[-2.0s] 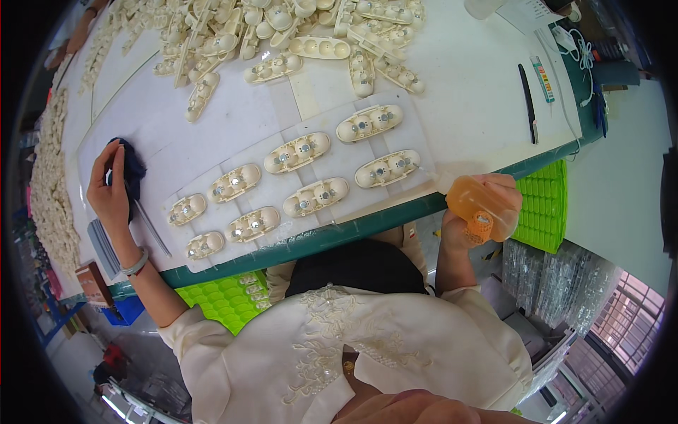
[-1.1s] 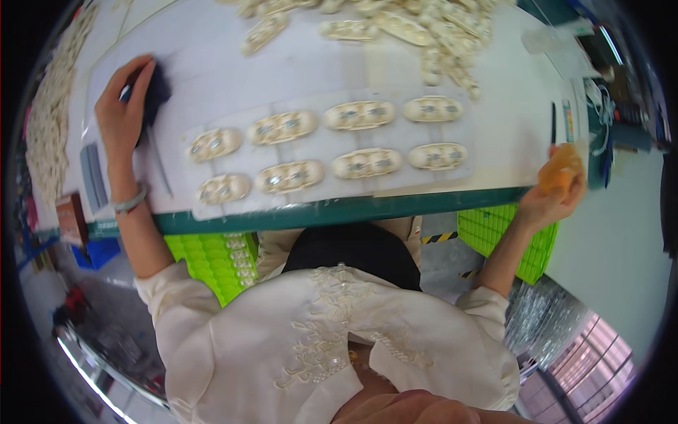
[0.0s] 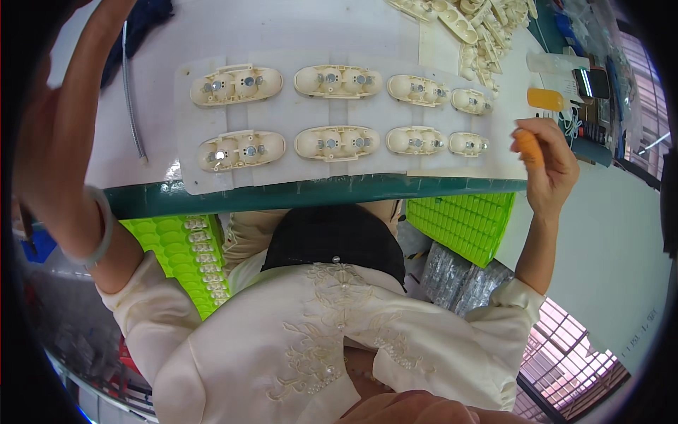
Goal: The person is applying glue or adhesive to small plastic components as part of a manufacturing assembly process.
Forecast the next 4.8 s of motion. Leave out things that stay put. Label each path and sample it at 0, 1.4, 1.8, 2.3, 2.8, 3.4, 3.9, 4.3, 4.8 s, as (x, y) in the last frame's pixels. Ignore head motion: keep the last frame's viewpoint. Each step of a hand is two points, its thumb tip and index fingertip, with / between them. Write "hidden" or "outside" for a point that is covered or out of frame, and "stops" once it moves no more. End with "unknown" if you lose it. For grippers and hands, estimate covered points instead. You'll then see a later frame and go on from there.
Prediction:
right hand: (522, 140)/(522, 120) (452, 133)/(442, 125) (451, 140)/(439, 134) (452, 141)/(440, 133) (454, 119)/(440, 114) (402, 115)/(384, 102) (384, 124)/(376, 118) (380, 124)/(381, 120) (389, 128)/(389, 127)

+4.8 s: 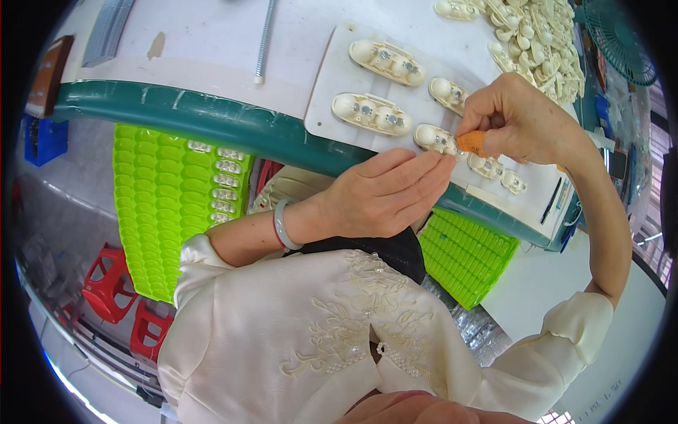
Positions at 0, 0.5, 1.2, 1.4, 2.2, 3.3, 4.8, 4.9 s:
left hand: (421, 191)/(440, 172) (423, 193)/(441, 175) (417, 195)/(432, 179) (416, 208)/(435, 194) (350, 59)/outside (348, 65)/outside (309, 56)/outside (306, 56)/outside
right hand: (476, 147)/(474, 146) (477, 146)/(471, 144) (530, 119)/(521, 113) (503, 89)/(493, 79) (427, 61)/(420, 60) (432, 53)/(440, 60) (548, 175)/(547, 157) (545, 176)/(545, 156)

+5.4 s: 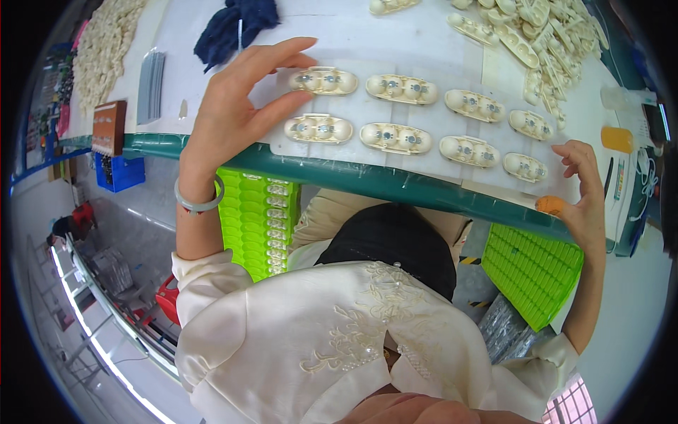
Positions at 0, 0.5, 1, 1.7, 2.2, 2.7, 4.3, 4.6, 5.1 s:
cream plastic shell: (322, 81) (318, 72) (196, 201) (278, 290) (265, 297) hidden (260, 299) hidden hidden
cream plastic shell: (524, 166) (526, 167) (540, 188) (265, 189) (253, 184) stops
cream plastic shell: (318, 128) (318, 128) (318, 128) (318, 128) hidden hidden (278, 291) (267, 292) (263, 289)
cream plastic shell: (395, 138) (395, 138) (395, 138) (395, 138) hidden hidden (252, 193) stops
left hand: (302, 97)/(314, 42) (302, 88)/(320, 26) (199, 217)/(162, 161) (279, 295)/(271, 291) (274, 299)/(264, 305) (255, 296)/(244, 300) (281, 291)/(281, 289) (275, 293)/(276, 298) (268, 289)/(265, 294)
right hand: (539, 207)/(557, 154) (527, 184)/(539, 160) (528, 201)/(553, 180) (276, 186)/(273, 174) (274, 174)/(272, 156) (307, 220)/(296, 211) (264, 191)/(255, 178) (273, 191)/(264, 168) (261, 225)/(236, 251)

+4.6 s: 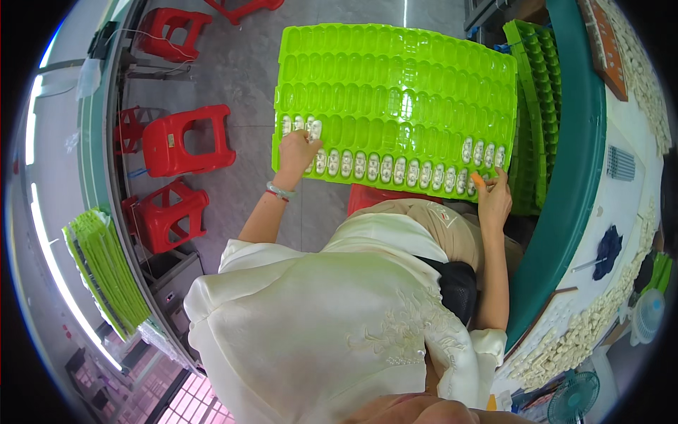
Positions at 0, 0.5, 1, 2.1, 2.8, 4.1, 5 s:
cream plastic shell: (548, 336) (548, 336) (548, 336) (393, 124) (332, 126) hidden (336, 125)
cream plastic shell: (519, 360) (519, 360) (519, 360) (460, 170) (456, 146) stops
cream plastic shell: (532, 355) (532, 355) (532, 355) hidden hidden (576, 326) (347, 132)
cream plastic shell: (517, 372) (517, 372) (517, 372) hidden hidden (513, 385) (444, 144)
left hand: (317, 143)/(307, 141) (318, 130)/(307, 123) (545, 300)/(562, 301) (386, 142)/(387, 127) (340, 135)/(323, 121) (565, 314)/(578, 314) (348, 144)/(336, 127)
right hand: (475, 180)/(495, 171) (545, 323)/(519, 265) (503, 369)/(515, 372) (456, 174)/(470, 171) (474, 225)/(481, 219) (501, 375)/(513, 381) (446, 167)/(459, 169)

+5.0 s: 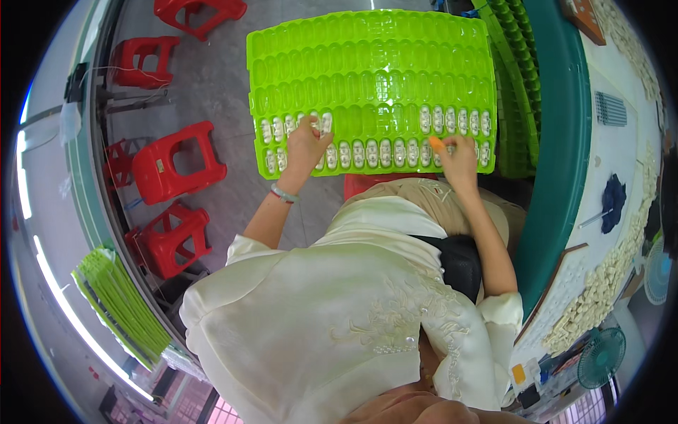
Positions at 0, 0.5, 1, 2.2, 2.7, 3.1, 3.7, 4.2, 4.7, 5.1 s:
cream plastic shell: hidden hidden hidden hidden (587, 288) (579, 265) (578, 274) stops
cream plastic shell: hidden hidden hidden (540, 349) (559, 326) (569, 301) stops
cream plastic shell: hidden hidden hidden hidden (572, 302) (572, 302) (571, 298) (552, 301) stops
cream plastic shell: hidden hidden hidden (587, 276) (587, 276) (587, 276) (587, 276) (581, 275) (564, 276) (567, 276)
cream plastic shell: hidden hidden hidden hidden hidden (565, 330) (565, 330) (565, 330) (554, 320) (552, 320)
left hand: (329, 136)/(315, 121) (336, 125)/(322, 107) (575, 298)/(585, 298) (558, 338)/(567, 349) (581, 282)/(589, 280) (571, 256)/(583, 260) (568, 270)/(582, 273) (580, 270)/(585, 269) (559, 269)/(571, 277) (573, 298)/(580, 314)
right hand: (431, 141)/(445, 141) (567, 285)/(533, 229) (508, 354)/(516, 346) (541, 350)/(546, 341) (550, 323)/(563, 323) (558, 295)/(570, 295) (564, 300)/(573, 300) (539, 311)/(557, 311) (550, 321)/(559, 324) (544, 320)/(552, 316)

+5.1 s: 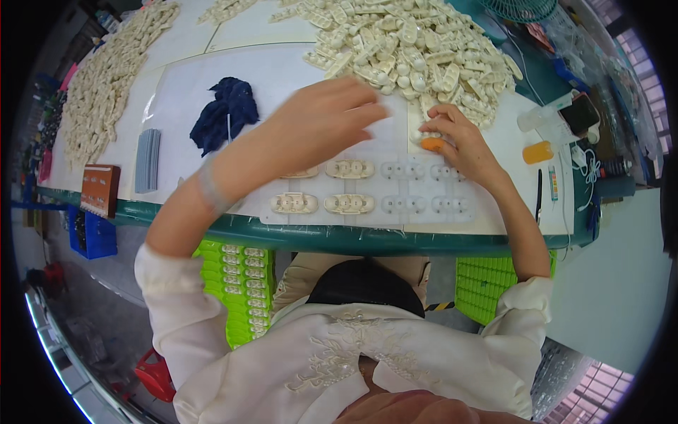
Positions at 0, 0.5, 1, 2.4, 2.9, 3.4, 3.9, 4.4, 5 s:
cream plastic shell: (427, 138) (457, 158) (456, 165) hidden hidden (454, 171) stops
cream plastic shell: hidden (436, 125) (420, 172) hidden hidden hidden (404, 170) stops
cream plastic shell: hidden hidden hidden hidden hidden hidden hidden (350, 54) (377, 34)
left hand: (357, 139)/(381, 114) (411, 125)/(432, 116) (394, 177)/(403, 163) (457, 209)/(462, 166) (480, 153)/(485, 175) (428, 197)/(451, 192) (398, 226)/(428, 215) (357, 68)/(362, 40) (370, 31)/(378, 19)
right hand: (435, 145)/(426, 133) (462, 184)/(455, 165) (453, 182)/(448, 157) (498, 277)/(539, 155) (570, 197)/(513, 134) (517, 181)/(431, 164) (507, 191)/(417, 178) (448, 150)/(456, 118) (449, 59)/(446, 38)

